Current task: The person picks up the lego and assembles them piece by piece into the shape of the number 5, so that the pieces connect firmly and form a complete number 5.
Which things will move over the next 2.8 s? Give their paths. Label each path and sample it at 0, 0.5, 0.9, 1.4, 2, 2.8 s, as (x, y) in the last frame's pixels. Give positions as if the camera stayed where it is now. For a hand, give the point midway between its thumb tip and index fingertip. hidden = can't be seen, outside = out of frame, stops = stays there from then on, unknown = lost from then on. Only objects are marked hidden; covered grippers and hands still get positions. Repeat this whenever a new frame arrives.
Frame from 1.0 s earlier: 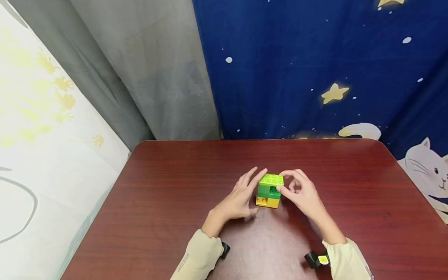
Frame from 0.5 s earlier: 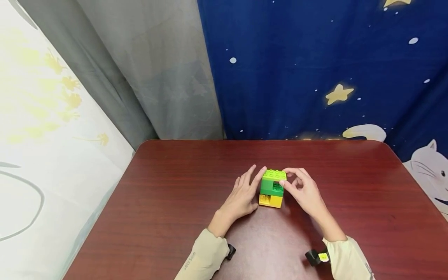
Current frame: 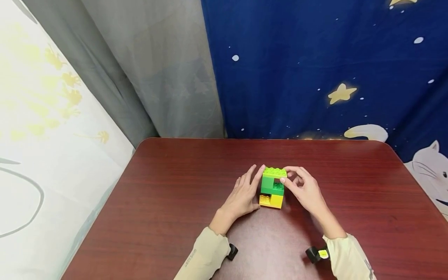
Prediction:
green and yellow lego number 5: (273, 188) (275, 189) (276, 191) (276, 193) (276, 195) (276, 200)
left hand: (259, 188) (261, 190) (262, 191) (263, 194) (262, 196) (262, 200)
right hand: (280, 176) (280, 174) (281, 174) (281, 176) (279, 190) (279, 199)

